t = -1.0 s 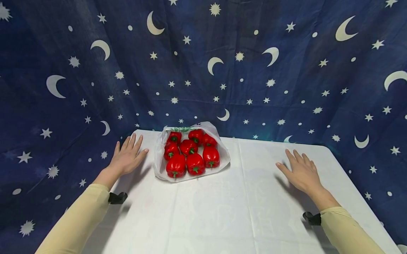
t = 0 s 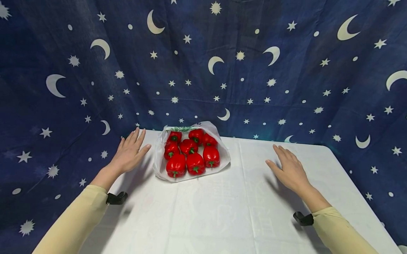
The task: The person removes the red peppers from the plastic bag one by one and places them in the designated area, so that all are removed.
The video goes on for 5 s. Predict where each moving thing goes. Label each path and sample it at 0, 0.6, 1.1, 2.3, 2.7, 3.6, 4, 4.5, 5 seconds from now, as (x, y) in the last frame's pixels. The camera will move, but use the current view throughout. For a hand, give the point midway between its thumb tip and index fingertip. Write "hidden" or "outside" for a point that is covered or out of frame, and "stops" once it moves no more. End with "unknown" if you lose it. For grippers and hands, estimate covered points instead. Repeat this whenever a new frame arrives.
left hand: (147, 138) (154, 137) (159, 139) (163, 142) (163, 142) (166, 143) (166, 144) (165, 145) (164, 147)
right hand: (273, 153) (257, 153) (243, 156) (220, 158) (219, 158) (214, 154) stops

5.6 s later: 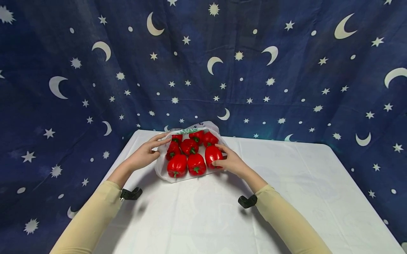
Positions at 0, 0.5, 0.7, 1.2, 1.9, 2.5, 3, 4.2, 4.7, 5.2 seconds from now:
red bell pepper: (214, 157) (221, 158) (225, 158) (239, 156) (253, 149) (253, 154) stops
right hand: (215, 154) (222, 155) (227, 155) (243, 154) (257, 147) (256, 151) (255, 152) (254, 151) (259, 150) (267, 143)

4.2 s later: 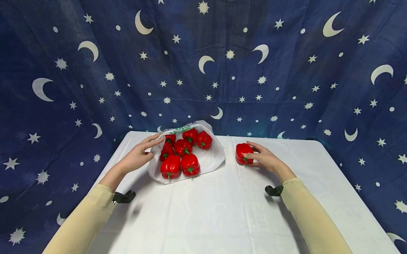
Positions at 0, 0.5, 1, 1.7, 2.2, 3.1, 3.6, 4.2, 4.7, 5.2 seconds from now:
right hand: (247, 149) (252, 149) (260, 141) (248, 141) (228, 150) (201, 158) (195, 157) (192, 158) stops

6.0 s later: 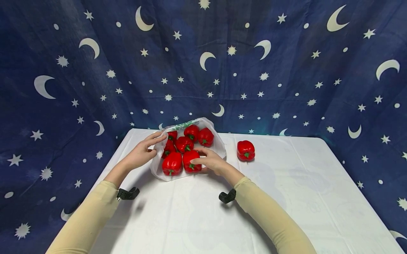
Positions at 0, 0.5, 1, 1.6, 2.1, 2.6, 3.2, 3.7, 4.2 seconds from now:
red bell pepper: (192, 162) (197, 160) (208, 158) (230, 156) (249, 151) (260, 150) (271, 148) (272, 150) (270, 152)
right hand: (193, 156) (198, 155) (211, 152) (233, 151) (254, 146) (265, 145) (276, 142) (277, 145) (275, 147)

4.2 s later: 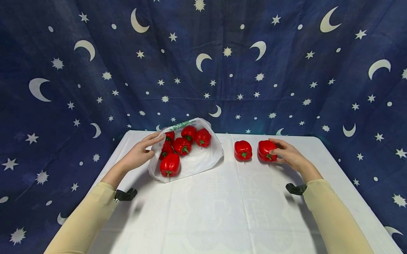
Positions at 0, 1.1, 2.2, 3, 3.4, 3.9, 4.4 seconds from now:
right hand: (271, 146) (269, 147) (281, 138) (263, 133) (240, 141) (212, 154) (191, 160)

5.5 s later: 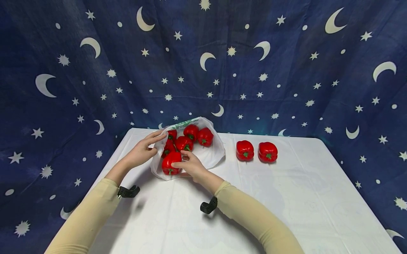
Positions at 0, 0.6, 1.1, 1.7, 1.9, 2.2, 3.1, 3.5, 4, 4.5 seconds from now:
red bell pepper: (172, 164) (172, 164) (172, 164) (173, 164) (175, 163) (181, 163) (215, 160) (236, 156) (265, 147) (288, 143)
right hand: (177, 158) (175, 158) (175, 159) (176, 159) (178, 158) (183, 157) (219, 156) (241, 152) (271, 140) (295, 136)

